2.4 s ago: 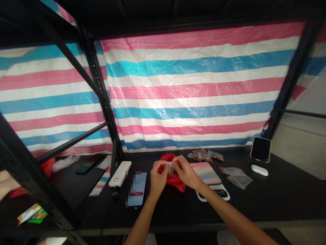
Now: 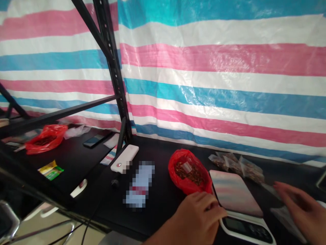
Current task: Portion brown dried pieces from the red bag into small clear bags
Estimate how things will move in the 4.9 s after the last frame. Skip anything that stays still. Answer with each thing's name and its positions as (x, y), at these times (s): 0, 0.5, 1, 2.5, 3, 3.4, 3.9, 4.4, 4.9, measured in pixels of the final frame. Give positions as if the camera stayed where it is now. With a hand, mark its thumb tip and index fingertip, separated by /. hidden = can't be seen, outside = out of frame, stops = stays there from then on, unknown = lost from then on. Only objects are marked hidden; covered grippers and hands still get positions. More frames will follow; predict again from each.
small clear zip bag: (273, 191) (193, 173) (185, 170) hidden (176, 168) (178, 171) (171, 172) (183, 175) (183, 176)
small clear plastic scoop cup: (187, 167) hidden hidden (195, 189) (190, 176) (189, 174) (190, 173) (190, 168) (186, 171)
left hand: (216, 218)/(224, 217) (201, 182)/(191, 161) (183, 174)/(185, 162) unknown
right hand: (273, 189)/(275, 188) (196, 171)/(201, 169) (187, 166)/(191, 164) (196, 190)/(195, 188) (194, 179)/(188, 173) (193, 177)/(187, 169) (192, 174)/(188, 168) (194, 172)/(190, 163) (190, 176)/(181, 165)

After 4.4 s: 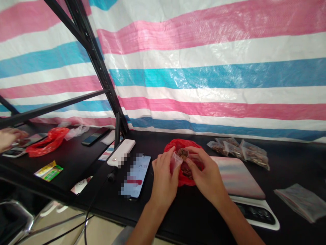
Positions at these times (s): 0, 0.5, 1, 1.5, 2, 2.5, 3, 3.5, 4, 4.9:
small clear zip bag: (176, 162) (177, 163) (180, 160) (166, 173) (165, 169) (177, 172) (172, 172) (154, 166) (161, 167) (163, 165)
small clear plastic scoop cup: (184, 154) (181, 158) (182, 156) (184, 173) (185, 168) (182, 163) (190, 165) (193, 155) (192, 160) (186, 165)
left hand: (176, 163)/(176, 149) (177, 166)/(176, 149) (179, 163)/(179, 149) (170, 168)/(169, 165) (168, 165)/(165, 161) (178, 171)/(175, 162) (171, 173)/(171, 168) (160, 163)/(157, 161) (161, 164)/(161, 162) (169, 166)/(166, 163)
right hand: (187, 158)/(184, 150) (185, 162)/(175, 153) (190, 158)/(179, 151) (198, 179)/(177, 169) (191, 172)/(180, 163) (192, 171)/(177, 165) (195, 166)/(187, 159) (196, 160)/(190, 150) (197, 163)/(190, 154) (193, 167)/(184, 160)

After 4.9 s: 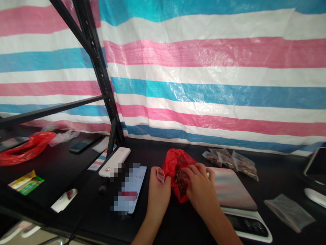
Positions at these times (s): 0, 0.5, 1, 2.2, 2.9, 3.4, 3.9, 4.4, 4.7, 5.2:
small clear zip bag: (160, 176) (158, 175) (168, 182) (177, 204) (162, 185) (161, 182) (169, 184) (158, 184) (160, 182) (161, 182)
small clear plastic scoop cup: (183, 176) (180, 171) (171, 175) (191, 165) (181, 183) (181, 173) (172, 177) (184, 167) (185, 176) (190, 178)
left hand: (166, 177)/(164, 174) (163, 174)/(161, 169) (168, 179)/(171, 170) (174, 199)/(171, 180) (171, 185)/(165, 170) (165, 176)/(160, 165) (172, 183)/(166, 166) (162, 179)/(156, 171) (167, 183)/(160, 169) (168, 185)/(161, 167)
right hand: (190, 178)/(181, 171) (186, 175)/(180, 167) (181, 182)/(167, 175) (197, 169)/(188, 160) (188, 185)/(176, 180) (187, 176)/(179, 169) (183, 185)/(166, 177) (189, 170)/(179, 163) (190, 178)/(180, 172) (197, 181)/(187, 176)

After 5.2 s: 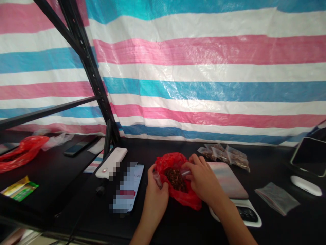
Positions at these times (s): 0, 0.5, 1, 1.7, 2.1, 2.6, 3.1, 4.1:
small clear zip bag: (158, 179) (160, 178) (159, 177) (162, 177) (162, 178) (162, 188) (157, 181) (157, 177)
small clear plastic scoop cup: (186, 174) (182, 175) (179, 174) (168, 170) (166, 168) (175, 163) (190, 179) (176, 173)
left hand: (165, 182)/(158, 164) (168, 181)/(162, 163) (169, 177)/(162, 163) (168, 174)/(163, 168) (168, 172)/(166, 169) (165, 181)/(161, 184) (161, 182)/(158, 176) (166, 178)/(161, 174)
right hand: (192, 176)/(183, 171) (187, 178)/(178, 173) (182, 177)/(175, 172) (176, 173)/(166, 166) (177, 171)/(165, 164) (181, 167)/(173, 163) (195, 182)/(186, 177) (181, 176)/(172, 171)

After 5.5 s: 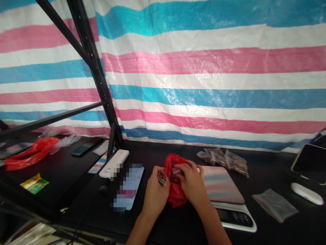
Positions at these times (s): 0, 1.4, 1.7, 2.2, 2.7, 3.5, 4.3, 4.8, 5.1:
small clear zip bag: (162, 178) (164, 176) (164, 176) (169, 173) (221, 181) (225, 183) (222, 181) (221, 178) (207, 172)
left hand: (168, 176)/(166, 174) (163, 179)/(163, 172) (162, 178)/(163, 173) (172, 181)/(163, 160) (177, 198)/(185, 189) (177, 192)/(184, 188) (188, 198)/(198, 200) (175, 194)/(185, 196) (168, 190)/(177, 193)
right hand: (182, 173)/(174, 167) (179, 166)/(175, 166) (188, 164)/(184, 165) (175, 170)/(171, 167) (224, 167)/(220, 161) (247, 168)/(241, 164) (228, 169)/(228, 165) (216, 178)/(220, 167) (205, 173)/(201, 163)

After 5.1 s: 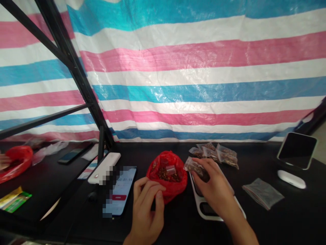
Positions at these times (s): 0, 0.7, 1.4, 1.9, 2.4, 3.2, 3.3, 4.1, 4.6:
small clear zip bag: (196, 168) (172, 175) (176, 173) (165, 168) (170, 172) (209, 172) (212, 174) (212, 174) (209, 171)
left hand: (156, 192)/(165, 193) (152, 187)/(161, 190) (160, 181)/(164, 182) (162, 175)/(158, 163) (164, 171)/(163, 167) (160, 174)/(163, 172) (161, 175)/(164, 173) (172, 177)/(176, 175) (164, 175)/(167, 174)
right hand: (194, 170)/(191, 160) (174, 178)/(167, 166) (174, 173)/(171, 163) (167, 177)/(166, 158) (169, 179)/(169, 160) (218, 167)/(215, 157) (229, 166)/(222, 157) (244, 170)/(232, 165) (204, 170)/(206, 167)

